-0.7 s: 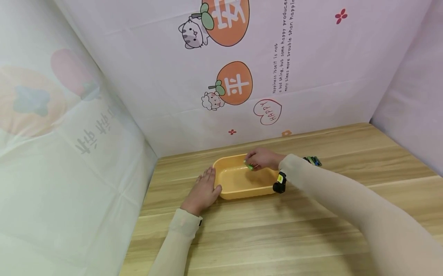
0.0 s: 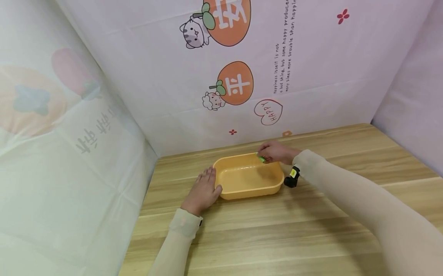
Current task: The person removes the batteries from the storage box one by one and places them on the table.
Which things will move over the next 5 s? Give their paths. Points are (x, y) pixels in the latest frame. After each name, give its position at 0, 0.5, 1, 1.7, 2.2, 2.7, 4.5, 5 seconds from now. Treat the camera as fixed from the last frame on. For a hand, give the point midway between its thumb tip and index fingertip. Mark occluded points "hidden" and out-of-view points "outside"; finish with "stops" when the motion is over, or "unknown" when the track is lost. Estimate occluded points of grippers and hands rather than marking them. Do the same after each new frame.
green battery: (262, 159) (271, 157) (279, 158) (293, 160) (303, 161) (313, 163) (324, 160) (323, 160)
right hand: (262, 154) (272, 153) (281, 155) (293, 155) (304, 155) (315, 156) (324, 156) (325, 156)

